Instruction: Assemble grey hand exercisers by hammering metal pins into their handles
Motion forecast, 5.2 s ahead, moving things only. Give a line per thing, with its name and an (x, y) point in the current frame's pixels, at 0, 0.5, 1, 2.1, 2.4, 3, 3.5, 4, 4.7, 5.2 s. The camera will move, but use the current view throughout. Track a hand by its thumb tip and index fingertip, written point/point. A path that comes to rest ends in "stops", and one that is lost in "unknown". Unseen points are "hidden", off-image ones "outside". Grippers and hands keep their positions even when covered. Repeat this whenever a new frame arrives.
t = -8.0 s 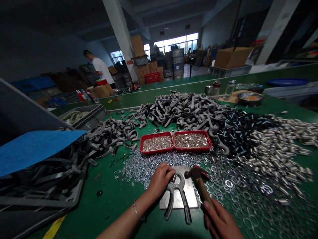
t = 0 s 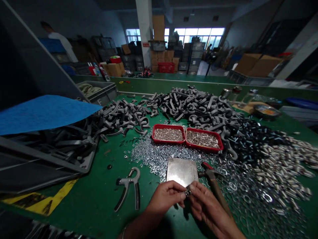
grey T-shaped exerciser handle: hidden hidden hidden (146, 144) (173, 194) (183, 203) (181, 190) (191, 185) (187, 194) (187, 180)
silver coil spring: (188, 193) (185, 190) (192, 175) (202, 195) (194, 195) (197, 194) (179, 174) (189, 175) (185, 180) (182, 166)
left hand: (188, 196)/(185, 193) (182, 192)/(182, 189) (141, 133)/(147, 132) (148, 144)/(146, 135) (177, 200)/(177, 189) (190, 213)/(186, 198) (184, 182)/(184, 186) (195, 179)/(195, 182) (192, 186)/(192, 185) (188, 168)/(189, 173)

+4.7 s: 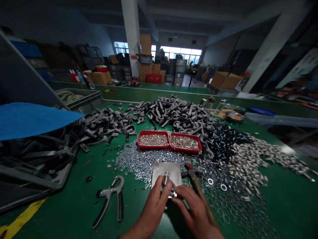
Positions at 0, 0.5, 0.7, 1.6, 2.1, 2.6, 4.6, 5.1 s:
grey T-shaped exerciser handle: (168, 191) (168, 179) (173, 181) (166, 196) (167, 198) (163, 196) (162, 177) (162, 177)
silver coil spring: (166, 179) (163, 167) (168, 167) (161, 179) (164, 186) (160, 184) (170, 172) (170, 172)
black-knobbed adjusting screw: hidden hidden hidden (176, 194) (173, 198) (172, 196) (168, 185) (168, 185)
left hand: (171, 183)/(173, 183) (169, 167)/(171, 172) (172, 168)/(175, 175) (167, 183)/(168, 185) (167, 191)/(167, 191) (165, 189)/(165, 193) (180, 143)/(178, 141) (178, 140)/(178, 139)
right hand: (176, 199)/(171, 188) (224, 162)/(215, 159) (221, 158)/(217, 157) (177, 201)/(174, 197) (173, 196)/(172, 207) (168, 209)/(171, 207) unknown

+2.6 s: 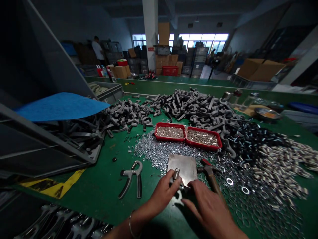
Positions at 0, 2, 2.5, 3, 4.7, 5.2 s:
grey T-shaped exerciser handle: (178, 186) (176, 169) (176, 169) (176, 169) hidden hidden
silver coil spring: (175, 175) (185, 165) (185, 165) (185, 165) hidden hidden
black-knobbed adjusting screw: (187, 188) (181, 177) (181, 177) (181, 177) hidden hidden
left hand: (181, 179)/(180, 183) (196, 138)/(195, 136) (195, 135)/(194, 134) (188, 150)/(187, 150) (184, 172)/(183, 153) (187, 118)/(185, 116)

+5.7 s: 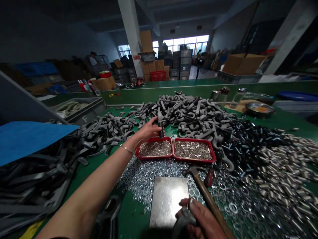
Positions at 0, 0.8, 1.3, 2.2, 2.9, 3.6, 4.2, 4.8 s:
grey T-shaped exerciser handle: (184, 220) outside outside outside outside (176, 212) stops
grey hooked exerciser handle: (161, 124) outside outside outside (171, 235) (164, 202) (164, 202) (170, 194)
silver coil spring: (191, 203) outside outside outside (183, 222) (177, 192) stops
left hand: (162, 130)/(160, 122) outside outside outside outside (182, 150)/(183, 151) (166, 178)/(167, 174) (167, 197)/(168, 202)
right hand: (191, 204)/(181, 208) outside outside outside (180, 238)/(178, 235) (191, 149)/(190, 151) (179, 184)/(180, 189) (178, 187)/(179, 191)

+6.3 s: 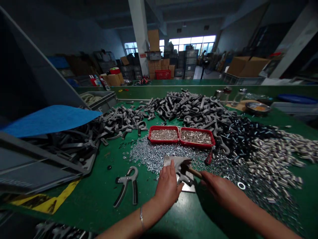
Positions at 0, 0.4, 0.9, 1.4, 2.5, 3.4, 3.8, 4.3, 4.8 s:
red-handled screwdriver: (210, 159) (210, 159) (213, 150) (191, 157) (192, 159) (199, 152) (199, 153) (200, 154) (201, 156)
grey T-shaped exerciser handle: (184, 180) (177, 178) (174, 177) (174, 177) (174, 177) (173, 179) (173, 179) (173, 179) (173, 182)
grey hooked exerciser handle: (178, 170) (188, 179) (185, 182) (185, 183) (184, 181) stops
left hand: (181, 181)/(175, 161) (174, 169)/(172, 160) (176, 183)/(174, 170) (176, 182)/(174, 172) (177, 182)/(174, 172) (171, 159)/(171, 156) (158, 133)/(160, 134) (159, 132)/(162, 132) (173, 171)/(174, 172)

